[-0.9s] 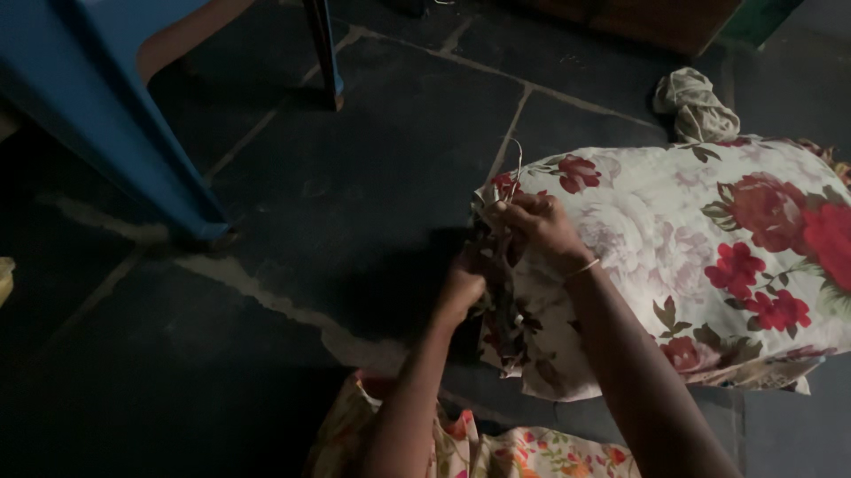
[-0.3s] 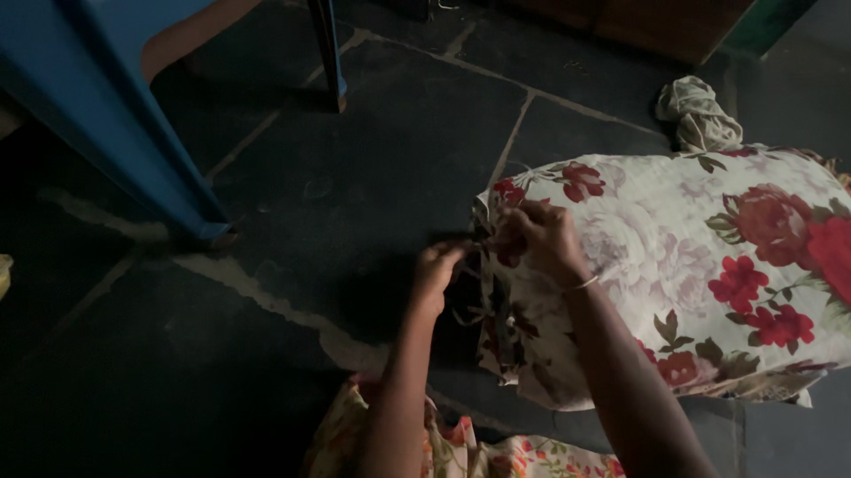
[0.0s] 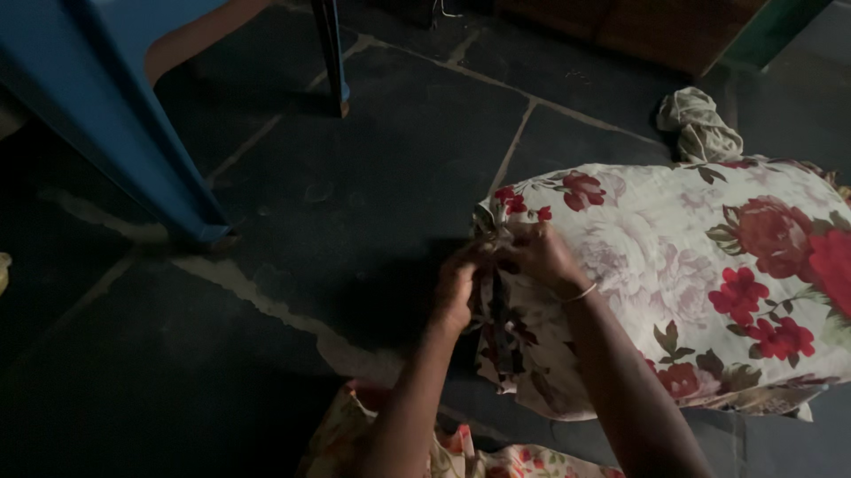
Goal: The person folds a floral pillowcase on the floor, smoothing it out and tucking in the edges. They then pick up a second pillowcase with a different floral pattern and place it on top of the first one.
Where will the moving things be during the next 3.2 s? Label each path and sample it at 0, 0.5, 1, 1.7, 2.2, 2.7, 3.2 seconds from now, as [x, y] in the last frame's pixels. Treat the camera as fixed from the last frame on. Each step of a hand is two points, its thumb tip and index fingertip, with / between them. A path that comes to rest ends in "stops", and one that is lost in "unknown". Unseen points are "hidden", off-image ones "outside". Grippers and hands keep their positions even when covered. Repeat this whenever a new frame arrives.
left hand: [478, 250]/[486, 241] [477, 247]/[487, 246] [473, 252]/[484, 250] [467, 249]/[480, 252] [473, 255]/[485, 248] [480, 269]/[486, 264] [481, 266]/[485, 249]
right hand: [515, 226]/[490, 242] [526, 216]/[494, 228] [496, 254]/[491, 240] [499, 249]/[494, 229] [501, 241]/[501, 221] [502, 231]/[496, 228] [498, 229]/[499, 225]

